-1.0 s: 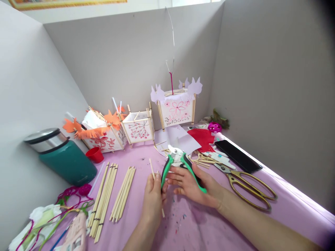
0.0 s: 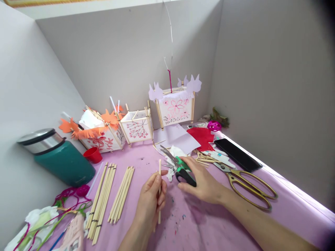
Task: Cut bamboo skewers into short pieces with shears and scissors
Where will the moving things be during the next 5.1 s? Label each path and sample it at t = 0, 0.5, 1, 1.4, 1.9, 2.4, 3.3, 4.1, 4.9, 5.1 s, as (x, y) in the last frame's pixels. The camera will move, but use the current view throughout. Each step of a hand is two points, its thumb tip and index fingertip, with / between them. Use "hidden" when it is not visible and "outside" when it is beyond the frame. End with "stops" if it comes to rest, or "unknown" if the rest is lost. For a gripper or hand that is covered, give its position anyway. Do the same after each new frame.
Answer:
green and black pruning shears: (179, 167) (175, 173) stops
left hand: (162, 173)/(167, 172) (163, 173)/(161, 167) (161, 175)/(160, 168) (162, 176)/(160, 168) (162, 175)/(160, 167) (161, 176)/(159, 168) (160, 174)/(158, 167) (159, 176)/(160, 168) stops
right hand: (179, 184)/(177, 159) (179, 189)/(176, 163) (183, 185)/(176, 162) (187, 188)/(176, 167) (186, 187)/(175, 168) (186, 188)/(176, 168) (185, 188)/(176, 167) (185, 188)/(175, 169) (186, 188)/(176, 169) (186, 188)/(176, 174)

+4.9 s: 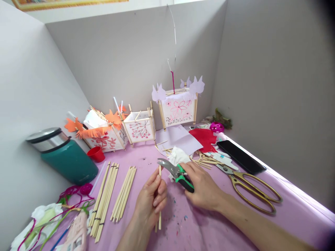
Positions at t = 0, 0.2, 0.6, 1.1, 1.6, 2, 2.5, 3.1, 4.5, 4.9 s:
green and black pruning shears: (178, 174) (178, 174) (178, 175) (178, 174) (178, 174) (179, 175) (179, 174) (180, 174) (187, 168) (191, 166)
bamboo skewer: (160, 197) (160, 197) (160, 198) (160, 198) (158, 199) (158, 199) (158, 198) (158, 198) (162, 181) (164, 173)
left hand: (161, 177)/(163, 168) (161, 179)/(163, 170) (160, 179)/(163, 171) (160, 179)/(164, 169) (159, 179)/(162, 166) (159, 179)/(162, 166) (158, 177)/(162, 166) (159, 177)/(162, 163) (153, 170)/(156, 170) (155, 170)/(155, 173)
right hand: (188, 189)/(178, 170) (188, 189)/(178, 175) (188, 189)/(178, 172) (187, 189)/(177, 174) (188, 189)/(177, 169) (189, 189)/(178, 174) (190, 189)/(178, 172) (192, 190)/(179, 176) (189, 182)/(182, 168) (186, 179)/(183, 169)

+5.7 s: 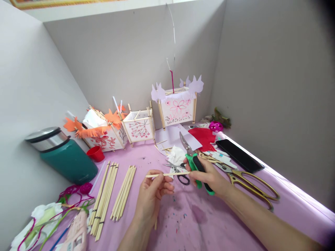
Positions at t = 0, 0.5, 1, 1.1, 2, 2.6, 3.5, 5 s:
green and black pruning shears: (194, 161) (198, 159) (190, 165) (191, 164) (183, 181) stops
bamboo skewer: (167, 174) (177, 188) (167, 198) (163, 194) (168, 189) (172, 187) (172, 188) (172, 191)
left hand: (165, 173)/(161, 175) (168, 173)/(180, 186) (176, 181)/(182, 179) (169, 176)/(174, 172) (171, 174)/(165, 164) (175, 173)/(165, 163) (172, 174)/(164, 164) (171, 176)/(164, 165)
right hand: (189, 173)/(187, 163) (192, 169)/(190, 159) (187, 178)/(183, 167) (186, 175)/(184, 166) (180, 193)/(178, 187) (182, 195)/(178, 187) (186, 200)/(183, 190) (186, 200)/(180, 191)

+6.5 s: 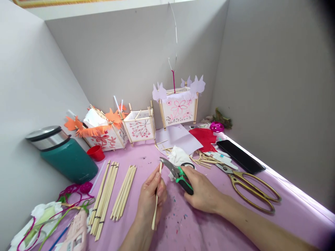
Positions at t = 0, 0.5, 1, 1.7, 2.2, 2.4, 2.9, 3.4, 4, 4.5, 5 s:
right hand: (187, 192)/(179, 179) (185, 192)/(177, 172) (188, 191)/(178, 179) (187, 192)/(178, 176) (186, 192)/(177, 167) (186, 193)/(178, 171) (186, 193)/(178, 166) (187, 195)/(179, 176) (187, 195)/(180, 180) (186, 195)/(178, 173) (186, 196)/(178, 174)

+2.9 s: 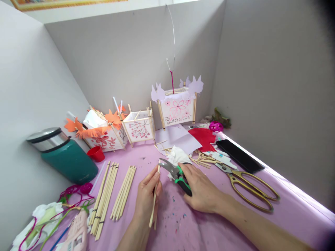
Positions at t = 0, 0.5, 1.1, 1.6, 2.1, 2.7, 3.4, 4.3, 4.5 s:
green and black pruning shears: (177, 176) (179, 177) (178, 177) (177, 176) (178, 176) (179, 173) (178, 175) (183, 168) (183, 168)
left hand: (160, 172)/(161, 165) (161, 173)/(162, 166) (160, 173)/(161, 165) (161, 173)/(161, 166) (164, 174)/(163, 166) (163, 173)/(163, 165) (161, 173)/(163, 165) (141, 177)/(140, 182) (130, 181)/(129, 182)
right hand: (185, 193)/(177, 166) (186, 195)/(178, 176) (186, 194)/(179, 179) (185, 195)/(177, 173) (185, 195)/(177, 174) (185, 189)/(180, 176) (186, 192)/(178, 178) (185, 179)/(182, 160) (185, 180)/(181, 160)

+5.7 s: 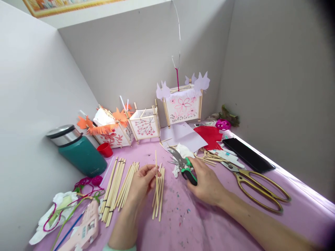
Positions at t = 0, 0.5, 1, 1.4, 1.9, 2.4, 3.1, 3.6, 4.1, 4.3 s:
green and black pruning shears: (185, 167) (185, 169) (186, 169) (185, 170) (187, 170) (187, 179) (188, 179) (187, 177) stops
bamboo skewer: (157, 175) (157, 178) (156, 181) (157, 182) (164, 185) (172, 185) (175, 181) (174, 184) stops
left hand: (160, 167)/(158, 170) (159, 168)/(159, 172) (160, 168)/(160, 172) (161, 169)/(162, 171) (166, 171)/(166, 172) (174, 171)/(173, 174) (178, 169)/(176, 171) (175, 169)/(175, 172) (175, 169)/(173, 175) (176, 169)/(173, 174)
right hand: (190, 180)/(185, 159) (189, 181)/(183, 163) (189, 181)/(183, 162) (189, 182)/(182, 162) (186, 183)/(182, 172) (185, 195)/(182, 184) (187, 196)/(182, 184) (188, 195)/(183, 184) stops

